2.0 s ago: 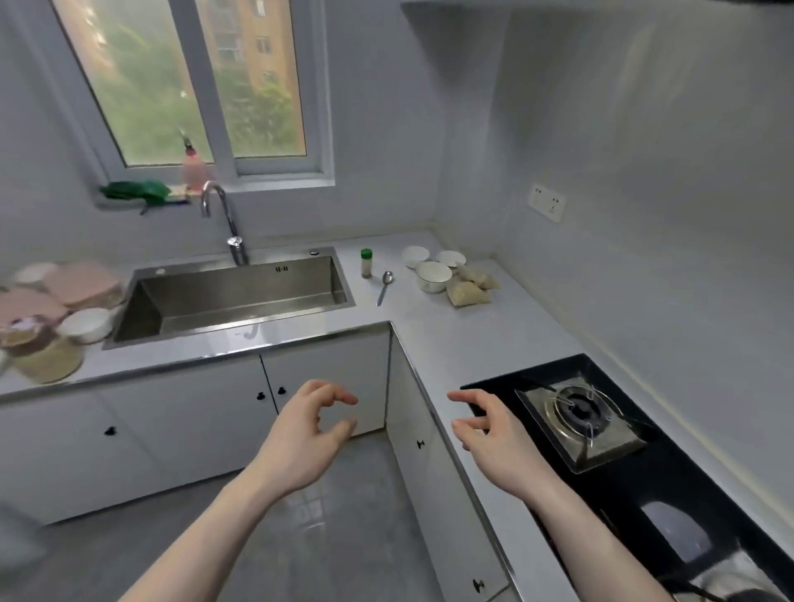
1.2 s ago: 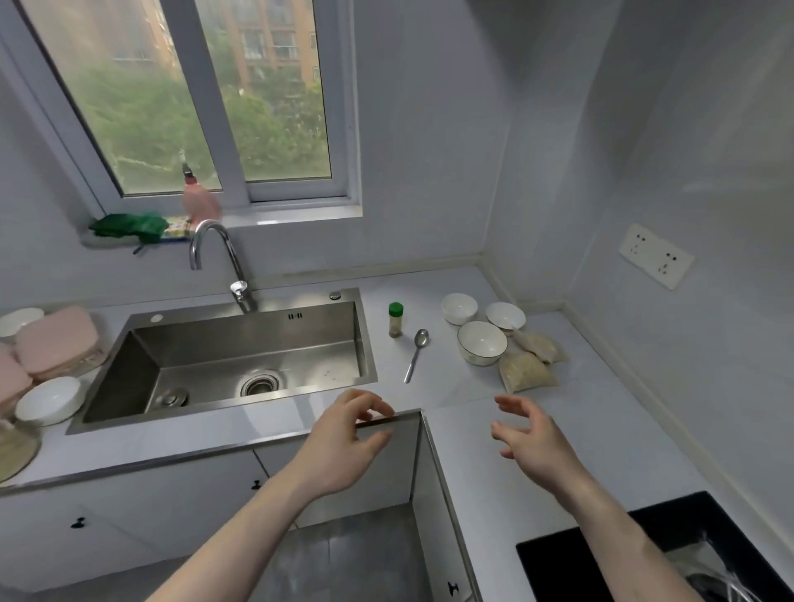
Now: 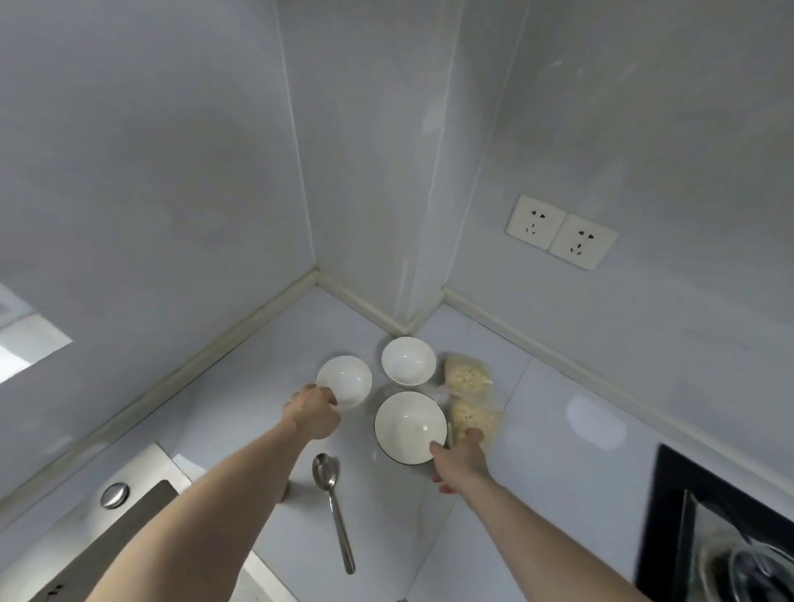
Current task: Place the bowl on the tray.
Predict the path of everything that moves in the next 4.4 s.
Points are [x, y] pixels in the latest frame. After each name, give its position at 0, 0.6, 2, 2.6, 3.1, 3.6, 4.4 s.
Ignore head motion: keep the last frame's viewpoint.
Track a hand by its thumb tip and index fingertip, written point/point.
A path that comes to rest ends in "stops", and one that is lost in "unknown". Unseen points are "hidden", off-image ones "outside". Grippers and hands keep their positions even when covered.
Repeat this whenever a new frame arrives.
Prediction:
large white bowl with dark rim: [411, 427] [415, 453] [517, 591] [497, 561] stops
small plain white bowl: [344, 381] [341, 370] [514, 587] [500, 563] [497, 561] [502, 564] hidden
small white bowl with red pattern: [408, 361] [408, 361] [408, 361] [408, 361] [406, 362] [447, 421] [503, 562]
left hand: [335, 414]/[337, 402] [333, 409]/[323, 404] outside [458, 479]/[457, 475] [406, 401]/[397, 384] [447, 469]/[433, 462] [483, 597]/[477, 581]
right hand: [434, 445]/[458, 436] [439, 478]/[456, 452] outside outside/[520, 586] outside/[518, 580] outside/[527, 589] outside/[534, 581]

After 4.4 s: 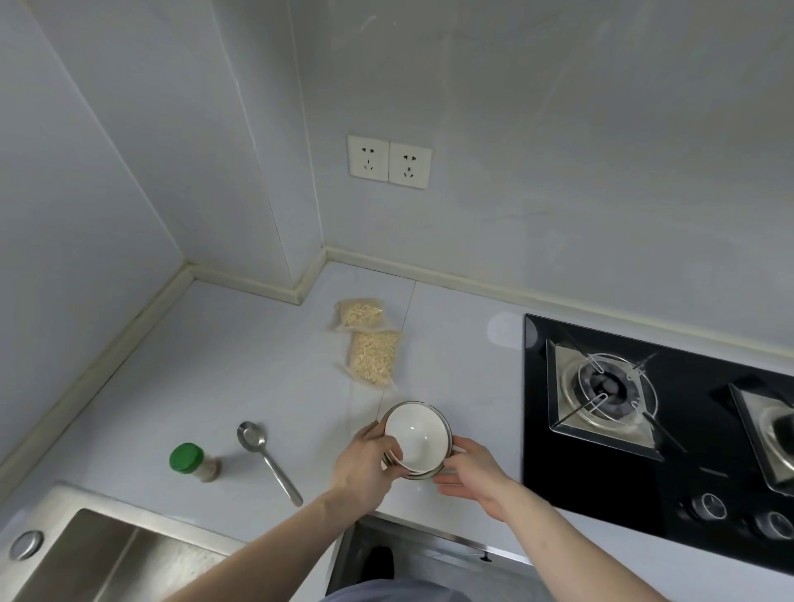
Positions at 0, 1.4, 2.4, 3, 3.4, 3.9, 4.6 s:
large white bowl with dark rim: [418, 443] [664, 557] outside outside outside outside outside
small white bowl with red pattern: [417, 437] [648, 543] outside outside outside outside outside
left hand: [406, 467]/[399, 458] [598, 496]/[606, 490] outside outside outside outside outside
right hand: [447, 465]/[444, 441] [659, 562]/[665, 532] outside outside outside outside outside

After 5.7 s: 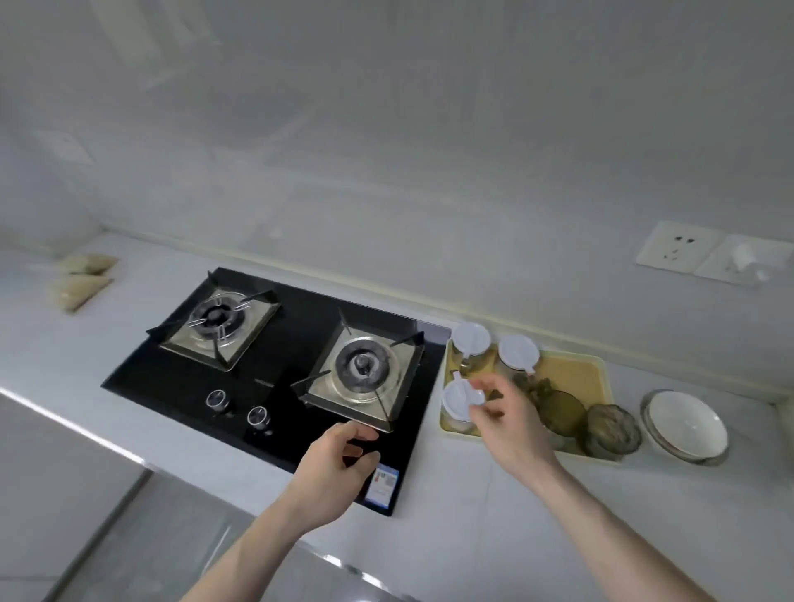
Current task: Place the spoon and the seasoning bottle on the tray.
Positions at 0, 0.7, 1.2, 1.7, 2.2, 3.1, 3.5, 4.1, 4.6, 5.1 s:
left hand: [375, 451]/[377, 437] outside outside outside outside outside outside outside outside outside
right hand: [473, 405]/[469, 381] [47, 479]/[29, 453] outside outside outside outside outside outside outside outside

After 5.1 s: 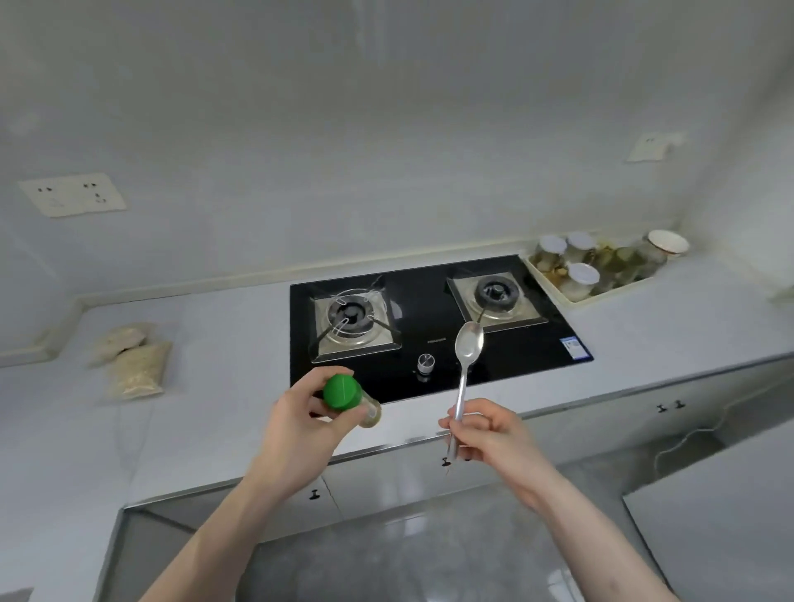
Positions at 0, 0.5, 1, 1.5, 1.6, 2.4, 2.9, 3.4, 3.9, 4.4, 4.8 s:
metal spoon: [463, 385] [591, 368] [685, 339] [711, 295] [697, 284] [650, 251] [644, 248] [638, 246] stops
seasoning bottle with green cap: [351, 400] [475, 349] [590, 296] [657, 261] [663, 256] [629, 222] [660, 208] [666, 192] [647, 194] [615, 228] [620, 234]
left hand: [366, 409]/[357, 378] [483, 362]/[483, 334] [596, 312]/[598, 287] [660, 275]/[654, 254] [667, 270]/[659, 249] [627, 236]/[623, 216] [658, 220]/[651, 208] [668, 197]/[657, 189] [624, 208]/[618, 200] [606, 231]/[598, 225] [608, 234]/[598, 227]
right hand: [451, 428]/[449, 421] [578, 381]/[578, 374] [682, 334]/[679, 328] [725, 272]/[723, 280] [715, 259]/[718, 265] [660, 240]/[657, 238] [677, 228]/[668, 216] [657, 216]/[649, 208] [632, 209]/[634, 202] [611, 240]/[612, 230] [611, 232]/[603, 223]

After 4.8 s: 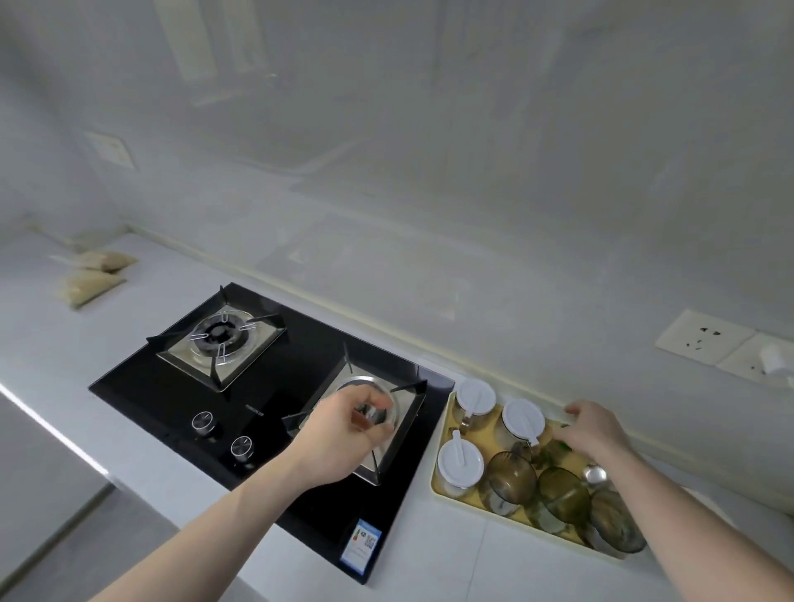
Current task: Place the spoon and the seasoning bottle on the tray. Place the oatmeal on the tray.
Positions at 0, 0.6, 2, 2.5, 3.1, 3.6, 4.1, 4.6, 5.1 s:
clear bag of oatmeal: [89, 287] [89, 287] [89, 287] [89, 287] [89, 287] [89, 287] [84, 280] [46, 303] [28, 315]
left hand: [391, 423]/[391, 405] [115, 504]/[115, 476] outside outside outside/[14, 297] [7, 318]/[33, 302] [14, 288]/[39, 272] outside/[3, 271] outside
right hand: [555, 435]/[567, 416] [214, 473]/[211, 431] outside outside outside outside/[6, 281] outside outside/[15, 267] [3, 285]/outside

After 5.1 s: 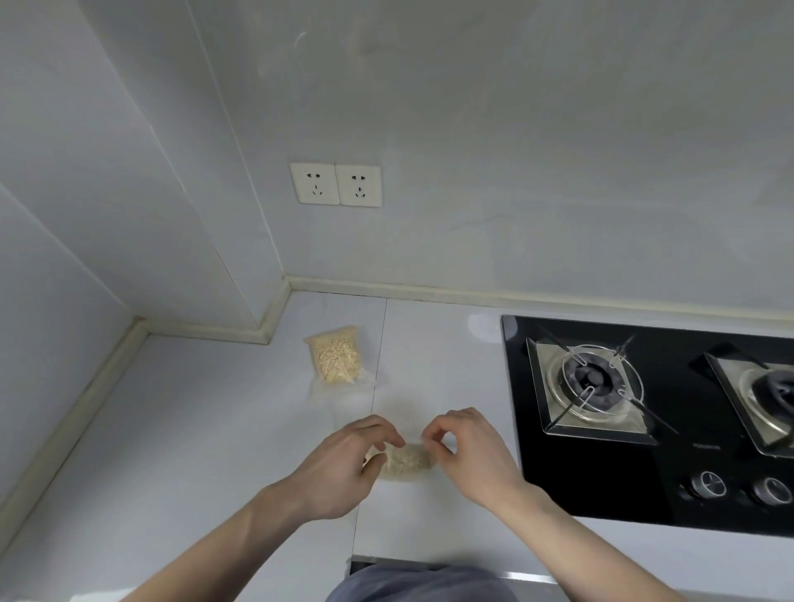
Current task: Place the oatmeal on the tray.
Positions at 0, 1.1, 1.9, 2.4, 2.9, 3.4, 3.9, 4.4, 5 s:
clear bag of oatmeal: [404, 459] [423, 472] [500, 470] [626, 518] outside outside outside outside outside
clear bag of oatmeal: [336, 357] [336, 354] [424, 443] [544, 466] outside outside outside outside outside
left hand: [381, 451]/[403, 446] [337, 407]/[341, 382] [406, 421]/[422, 427] [528, 442]/[551, 458] outside outside outside outside outside
right hand: [431, 438]/[425, 443] [453, 467]/[446, 473] [534, 467]/[528, 468] [695, 535]/[687, 542] outside outside outside outside outside

